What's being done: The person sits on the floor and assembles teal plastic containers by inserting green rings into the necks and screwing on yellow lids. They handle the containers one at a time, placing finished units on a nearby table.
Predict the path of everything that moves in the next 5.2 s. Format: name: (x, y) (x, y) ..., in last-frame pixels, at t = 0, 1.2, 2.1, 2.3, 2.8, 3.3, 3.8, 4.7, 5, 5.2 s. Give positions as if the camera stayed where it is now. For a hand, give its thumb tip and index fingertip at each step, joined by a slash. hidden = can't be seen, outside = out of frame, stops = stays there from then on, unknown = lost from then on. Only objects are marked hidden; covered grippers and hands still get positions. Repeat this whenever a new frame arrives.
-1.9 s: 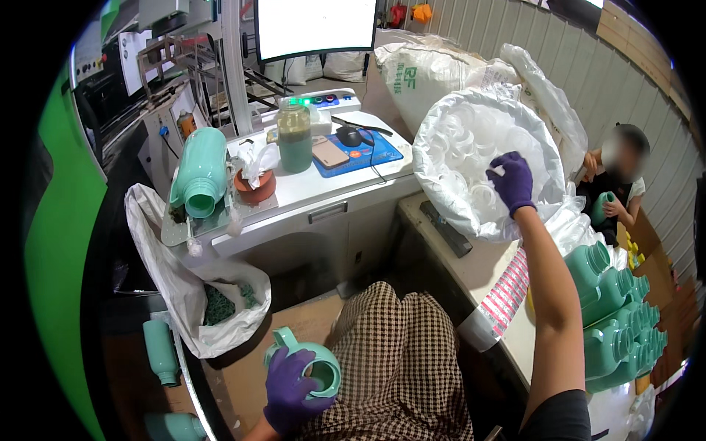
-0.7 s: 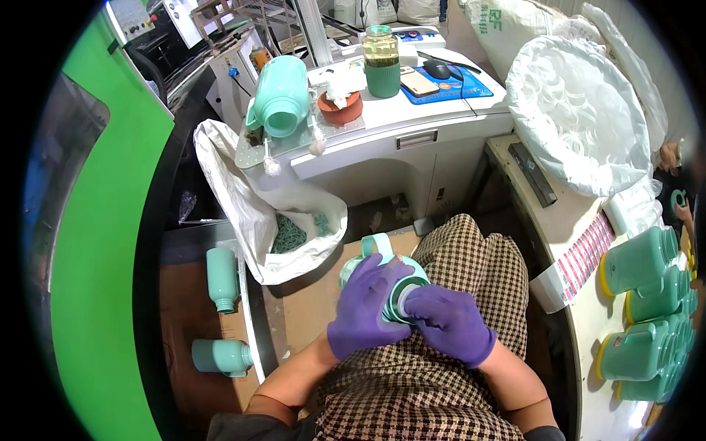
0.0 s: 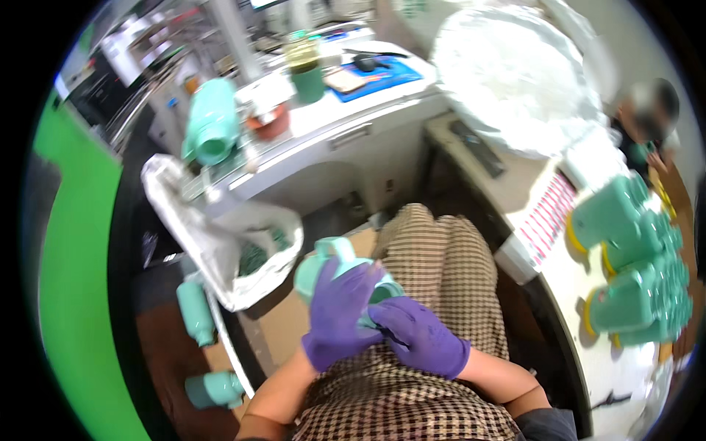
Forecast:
teal plastic jug: (342, 282) (439, 289) (223, 310) (168, 285) (212, 128) stops
teal plastic jug: (213, 120) (213, 120) (213, 120) (217, 121) (452, 333) (448, 333) (490, 340) (425, 262) (404, 233) (368, 256)
yellow screw lid: hidden hidden hidden hidden hidden hidden hidden hidden (515, 318) (488, 308)
left hand: (389, 324)/(382, 270) (416, 357)/(446, 372) (240, 370)/(209, 367) (198, 350)/(170, 351) (240, 166)/(213, 152) (237, 153)/(205, 131) (427, 313)/(461, 258) (330, 235)/(343, 218) (319, 261)/(324, 233) (283, 269)/(300, 248)
right hand: (395, 334)/(377, 319) (489, 260)/(486, 262) (236, 173)/(218, 163) (240, 157)/(232, 149) (526, 354)/(524, 321) (487, 331)/(497, 317) (486, 358)/(515, 307) unknown

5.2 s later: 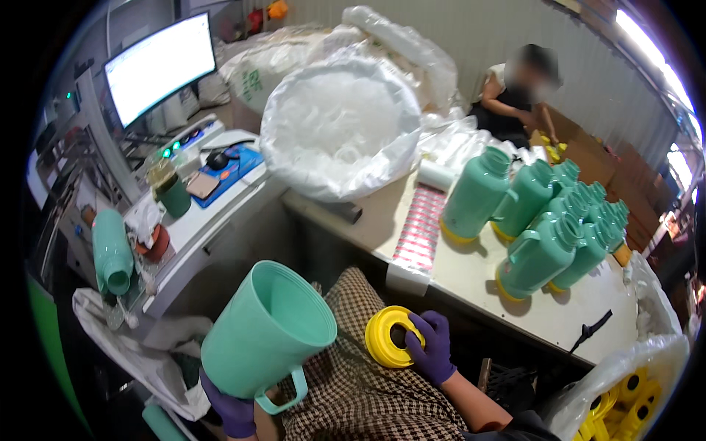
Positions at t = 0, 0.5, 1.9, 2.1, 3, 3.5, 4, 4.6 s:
teal plastic jug: (266, 334) (336, 339) (332, 347) (351, 344) (552, 302) stops
teal plastic jug: (162, 423) (162, 423) (162, 423) (162, 423) (162, 423) (162, 423) (152, 418) (235, 386)
yellow screw lid: (394, 336) (405, 298) (411, 328) (427, 330) hidden hidden hidden (522, 321)
left hand: (206, 366)/(214, 344) (247, 357)/(261, 347) (247, 346)/(251, 335) (259, 339)/(271, 331) (416, 393)/(421, 361) outside (175, 434)/(163, 435) (279, 411)/(248, 399)
right hand: (408, 341)/(411, 316) (423, 330)/(420, 281) (444, 298)/(447, 263) (451, 333)/(421, 275) (514, 321)/(533, 312) unknown

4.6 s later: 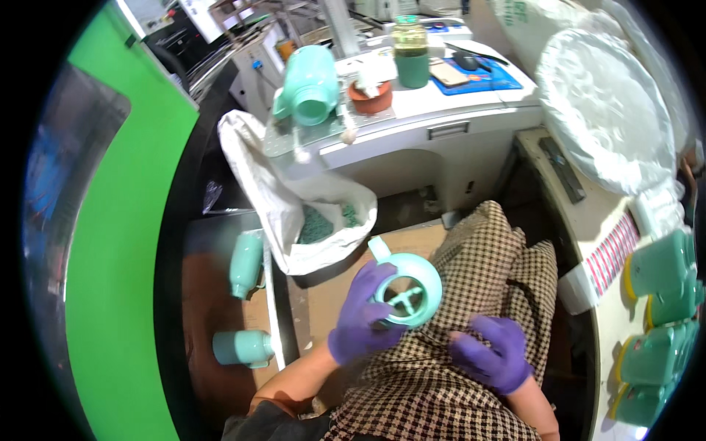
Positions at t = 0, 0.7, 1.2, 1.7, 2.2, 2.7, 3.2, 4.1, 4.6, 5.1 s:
teal plastic jug: (405, 287) (442, 278) (435, 278) (394, 275) (380, 310) (420, 282) (418, 269) (422, 269) (421, 254) (420, 263)
left hand: (407, 328)/(397, 303) (473, 323)/(497, 300) (498, 340)/(532, 329) (423, 290)/(396, 236) (408, 326)/(385, 290) (435, 319)/(421, 274) (434, 310)/(422, 272) (441, 308)/(442, 265) (439, 304)/(442, 258) (438, 300)/(437, 254)
right hand: (458, 347)/(453, 337) (470, 344)/(471, 304) (485, 355)/(493, 337) (503, 369)/(500, 346) (425, 261)/(415, 225) (606, 149)/(603, 135) (592, 99)/(588, 67) (625, 121)/(618, 112) (555, 77)/(552, 67) (615, 118)/(610, 102)

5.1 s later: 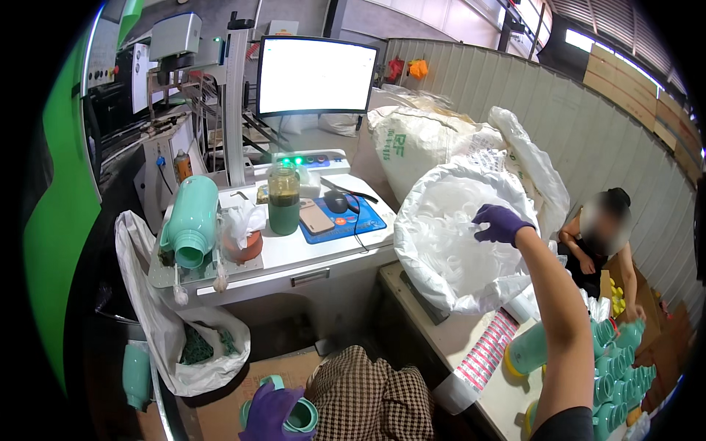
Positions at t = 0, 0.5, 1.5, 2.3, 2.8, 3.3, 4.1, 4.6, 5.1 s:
teal plastic jug: (192, 220) (192, 220) (192, 220) (192, 220) (192, 220) (192, 220) (192, 220) (192, 220) (210, 209)
teal plastic jug: (280, 411) (286, 419) (285, 420) (269, 418) (339, 408) (394, 420) (393, 419) (369, 415) (175, 385)
translucent white ring: hidden (446, 276) (321, 423) hidden hidden hidden hidden hidden hidden
red and white sticker: hidden hidden hidden hidden hidden (464, 369) (414, 399) (372, 368) hidden
left hand: (312, 428)/(301, 393) (302, 431)/(268, 384) (323, 437)/(317, 398) (326, 437)/(330, 398) outside/(364, 440) outside outside outside (187, 438)/(169, 427)
right hand: (478, 239)/(475, 224) (433, 282)/(434, 274) (333, 438)/(318, 431) (322, 435)/(310, 425) outside (459, 373)/(466, 364) (424, 394)/(426, 396) (441, 356)/(461, 336) (219, 259)/(211, 250)

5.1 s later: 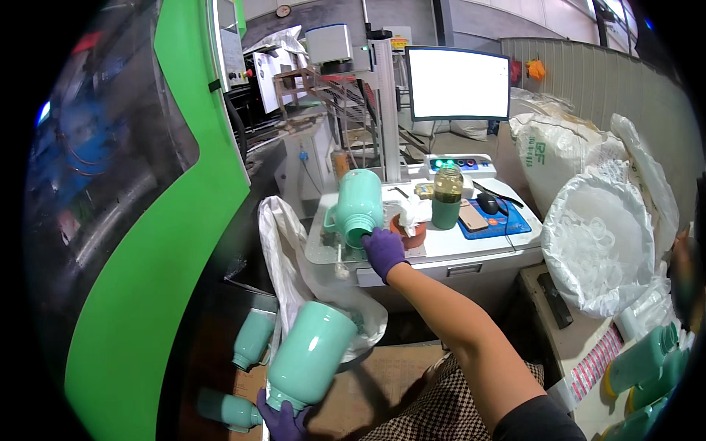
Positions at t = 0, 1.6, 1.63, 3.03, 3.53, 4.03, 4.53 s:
teal plastic jug: (359, 205) (508, 429) (517, 427) (515, 399) (507, 402) (597, 428) hidden
teal plastic jug: (310, 355) hidden hidden (343, 212) stops
yellow screw lid: hidden hidden hidden (570, 389) (550, 400) (619, 422) outside
left hand: (290, 408)/(274, 396) (467, 412)/(490, 366) (469, 400)/(488, 355) (426, 386)/(433, 376) (418, 387)/(425, 378) (539, 434)/(552, 400) (487, 423)/(493, 423)
right hand: (363, 250)/(355, 241) outside/(527, 416) outside/(538, 423) (564, 421)/(575, 382) (552, 420)/(551, 390) outside unknown

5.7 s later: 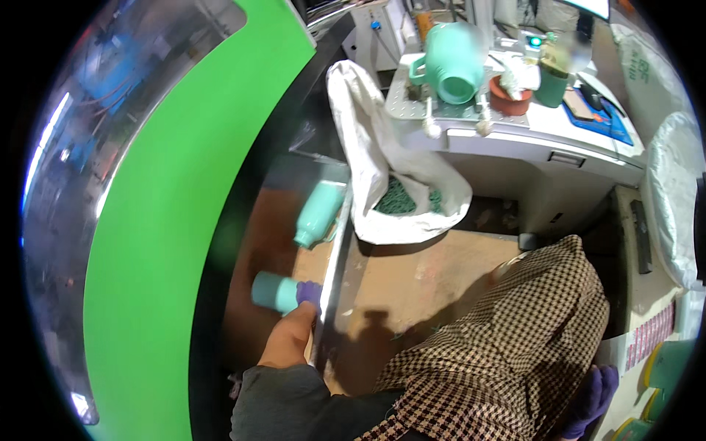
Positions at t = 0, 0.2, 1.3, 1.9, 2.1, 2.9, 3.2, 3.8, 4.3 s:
teal plastic jug: (278, 292) (272, 299) (518, 295) (500, 288) (490, 283) (495, 292) (480, 311) (493, 302) (500, 290)
teal plastic sprue: hidden hidden (531, 322) hidden hidden hidden (512, 183) hidden hidden
left hand: (315, 305)/(315, 295) (313, 309)/(313, 290) (515, 347)/(546, 289) (514, 343)/(531, 315) (515, 345)/(531, 327) (497, 322)/(507, 284) (485, 344)/(470, 332) (494, 333)/(487, 323) (493, 323)/(494, 298)
right hand: (594, 377)/(597, 370) (581, 387)/(592, 375) (541, 316)/(550, 288) (490, 342)/(493, 329) (487, 345)/(489, 334) (585, 402)/(588, 389) (510, 260)/(519, 214) unknown

